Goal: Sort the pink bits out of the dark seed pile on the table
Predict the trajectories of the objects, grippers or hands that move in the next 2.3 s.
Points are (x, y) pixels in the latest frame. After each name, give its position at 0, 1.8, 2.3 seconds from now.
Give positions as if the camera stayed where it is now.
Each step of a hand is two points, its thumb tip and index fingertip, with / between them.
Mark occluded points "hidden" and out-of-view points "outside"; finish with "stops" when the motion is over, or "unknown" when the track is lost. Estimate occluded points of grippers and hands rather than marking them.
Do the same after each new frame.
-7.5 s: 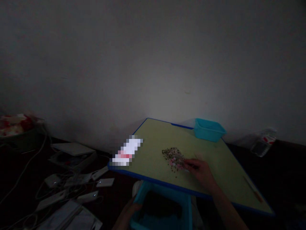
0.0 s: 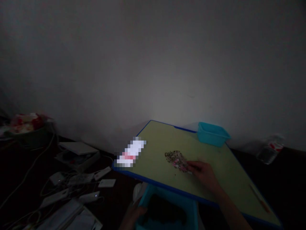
right hand: (190, 166)/(186, 164) (188, 161)/(184, 159) (184, 161)/(181, 159)

